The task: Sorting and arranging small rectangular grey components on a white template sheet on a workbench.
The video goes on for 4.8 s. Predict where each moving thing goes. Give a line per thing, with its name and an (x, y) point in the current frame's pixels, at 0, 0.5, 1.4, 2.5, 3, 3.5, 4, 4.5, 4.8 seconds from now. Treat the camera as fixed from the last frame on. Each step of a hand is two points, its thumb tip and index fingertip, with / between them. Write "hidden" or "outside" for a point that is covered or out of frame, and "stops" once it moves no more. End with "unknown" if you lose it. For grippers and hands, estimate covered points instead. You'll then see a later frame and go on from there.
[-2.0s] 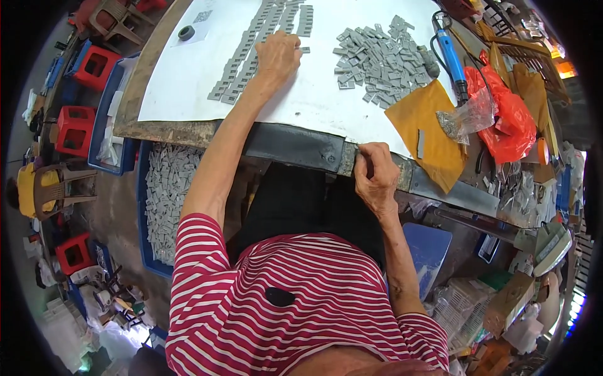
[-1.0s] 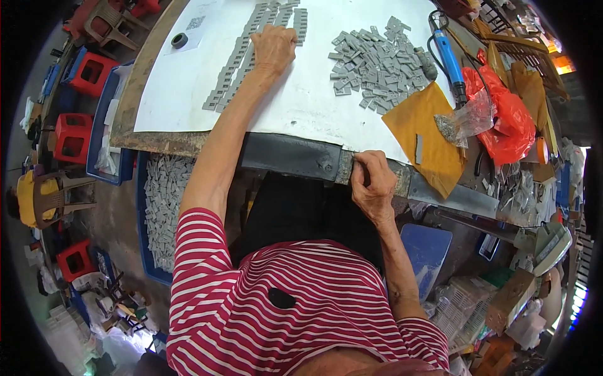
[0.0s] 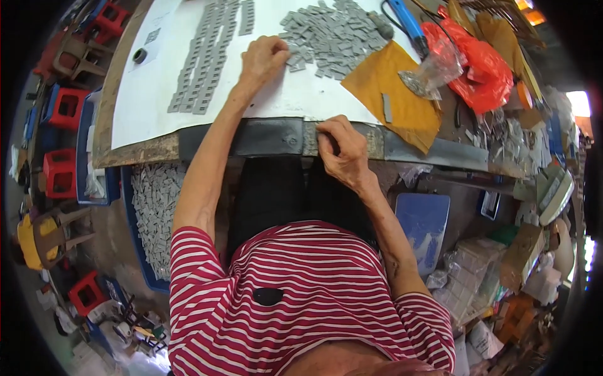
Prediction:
small grey rectangular component: (286, 55) (283, 65) (291, 99) (287, 95) (305, 105) stops
tiny metal insert: hidden hidden hidden (374, 101) (340, 103) (317, 101) (311, 107) stops
left hand: (286, 54)/(283, 51) (279, 66)/(279, 64) (284, 103)/(283, 97) (284, 102)/(286, 91) (301, 110)/(303, 97) stops
right hand: (326, 136)/(323, 129) (398, 111)/(397, 109) (389, 96)/(389, 92) (378, 99)/(377, 105) (346, 99)/(343, 99) (324, 100)/(321, 99) (315, 105)/(315, 102) (311, 105)/(308, 104) (310, 102)/(308, 103)

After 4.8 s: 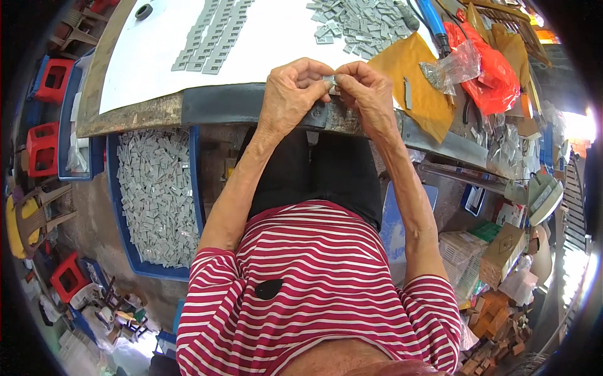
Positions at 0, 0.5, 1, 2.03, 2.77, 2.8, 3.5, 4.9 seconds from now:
small grey rectangular component: (329, 81) (336, 79) (338, 76) (290, 24) (279, 17) (279, 17) (272, 6) (272, 1)
left hand: (329, 84)/(331, 74) (332, 85)/(332, 75) (332, 82)/(331, 72) (290, 27)/(285, 19) (273, 20)/(269, 14) (273, 20)/(269, 14) (265, 8)/(265, 6) (320, 34)/(309, 26)
right hand: (338, 76)/(336, 77) (345, 76)/(342, 76) (347, 75)/(343, 72) (347, 91)/(347, 81) (340, 95)/(337, 86) stops

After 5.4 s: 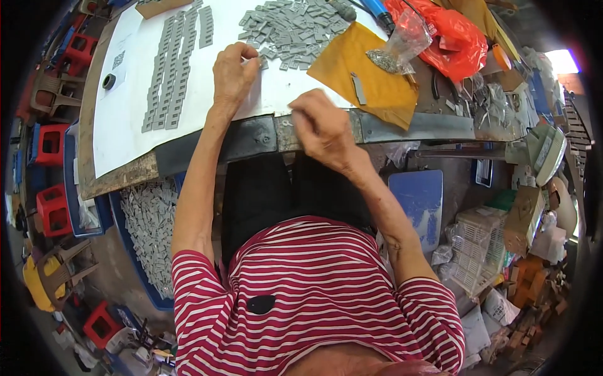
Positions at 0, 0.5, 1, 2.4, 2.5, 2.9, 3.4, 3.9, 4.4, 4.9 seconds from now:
small grey rectangular component: (248, 60) (256, 94) (257, 96) (257, 95) (257, 96) (257, 96) (252, 94) (253, 90) (258, 94) (264, 97)
tiny metal insert: hidden hidden hidden (369, 77) (370, 76) (370, 77) (365, 76) (288, 89) (269, 93) (268, 96)
left hand: (257, 61)/(253, 57) (253, 95)/(250, 93) (253, 97)/(251, 95) (254, 98)/(252, 93) (254, 99)/(252, 94) (254, 100)/(252, 93) (253, 99)/(251, 91) (250, 93)/(255, 87) (254, 99)/(259, 92) (259, 102)/(260, 94)
right hand: (302, 112)/(298, 106) (363, 70)/(365, 71) (360, 71)/(365, 69) (372, 70)/(378, 82) (373, 72)/(379, 82) (377, 76)/(378, 78) (370, 73)/(370, 76) (289, 86)/(290, 86) (274, 89)/(273, 90) (271, 94)/(272, 93)

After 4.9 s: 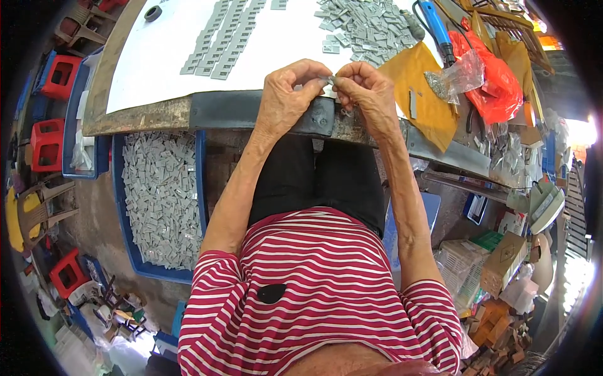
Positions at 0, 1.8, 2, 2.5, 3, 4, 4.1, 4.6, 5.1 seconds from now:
small grey rectangular component: (329, 80) (324, 78) (324, 77) (331, 77) (327, 70) (277, 22) (277, 20) (276, 14) (276, 12)
left hand: (323, 83)/(326, 75) (321, 75)/(326, 69) (320, 74)/(323, 68) (329, 82)/(328, 72) (320, 72)/(319, 63) (273, 25)/(273, 21) (272, 22)/(271, 18) (271, 15)/(271, 12) (324, 50)/(321, 45)
right hand: (337, 79)/(338, 78) (332, 77)/(330, 78) (334, 74)/(331, 76) (342, 74)/(338, 75) (346, 68)/(341, 70) (345, 112)/(345, 107) stops

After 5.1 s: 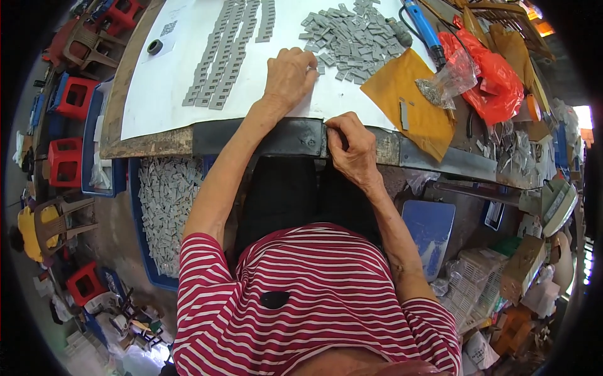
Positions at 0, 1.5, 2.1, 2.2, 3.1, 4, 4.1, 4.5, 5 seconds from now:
small grey rectangular component: (318, 70) (318, 86) (315, 84) (315, 85) (313, 81) (312, 80) (314, 79) (315, 84) (316, 87)
tiny metal insert: hidden hidden (421, 103) (421, 103) (422, 104) (340, 84) (341, 85) (336, 89) (335, 89)
left hand: (313, 72)/(310, 66) (312, 92)/(310, 85) (312, 88)/(312, 81) (313, 89)/(312, 81) (311, 87)/(315, 75) (311, 75)/(313, 73) (313, 75)/(315, 73) (311, 82)/(312, 81) (311, 83)/(310, 81)
right hand: (334, 131)/(333, 125) (416, 100)/(419, 98) (422, 98)/(423, 108) (422, 99)/(422, 109) (426, 102)/(426, 104) (345, 84)/(343, 81) (345, 85)/(343, 81) (341, 90)/(340, 85) (341, 89)/(336, 85)

